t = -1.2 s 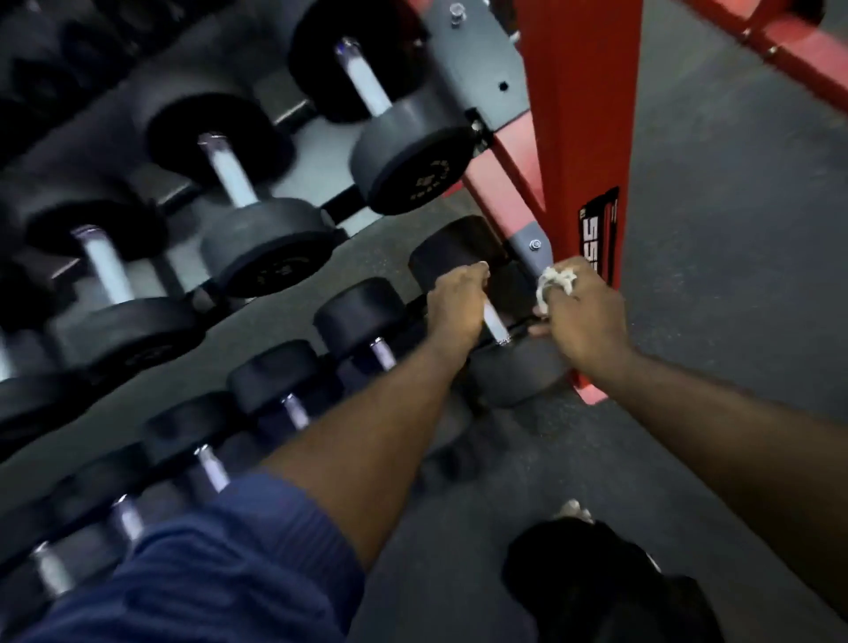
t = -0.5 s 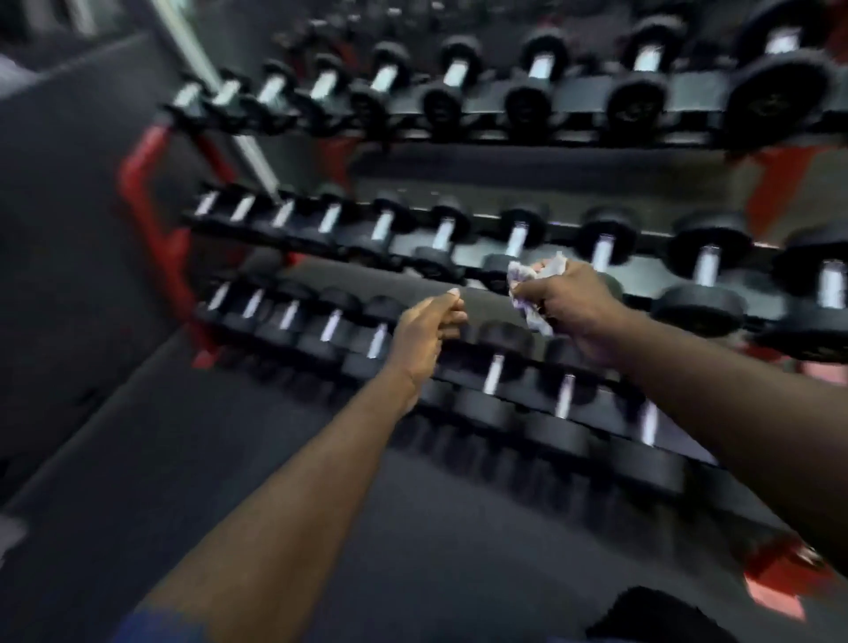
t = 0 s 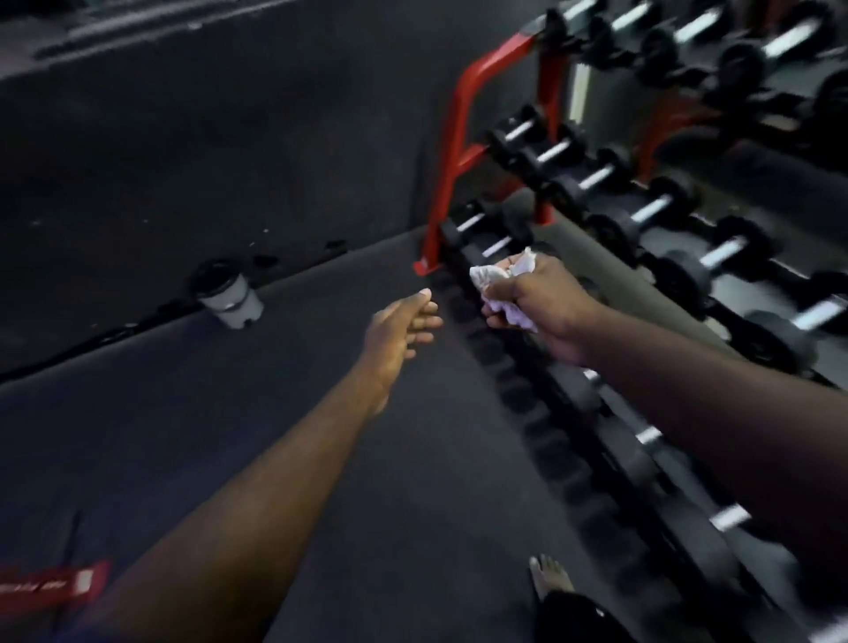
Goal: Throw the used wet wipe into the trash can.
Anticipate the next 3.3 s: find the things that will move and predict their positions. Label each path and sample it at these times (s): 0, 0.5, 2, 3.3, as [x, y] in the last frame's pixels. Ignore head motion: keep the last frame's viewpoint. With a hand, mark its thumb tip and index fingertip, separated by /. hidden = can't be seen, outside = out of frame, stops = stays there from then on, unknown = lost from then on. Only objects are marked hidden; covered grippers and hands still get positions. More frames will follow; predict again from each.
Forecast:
crumpled white wet wipe: [505, 286] [289, 219] [119, 155] [147, 196]
left hand: [427, 293]/[440, 311] [239, 235]/[261, 256] [80, 157]/[100, 172] [101, 190]/[113, 198]
right hand: [488, 297]/[489, 288] [294, 231]/[278, 226] [111, 150]/[125, 155] [151, 197]/[149, 190]

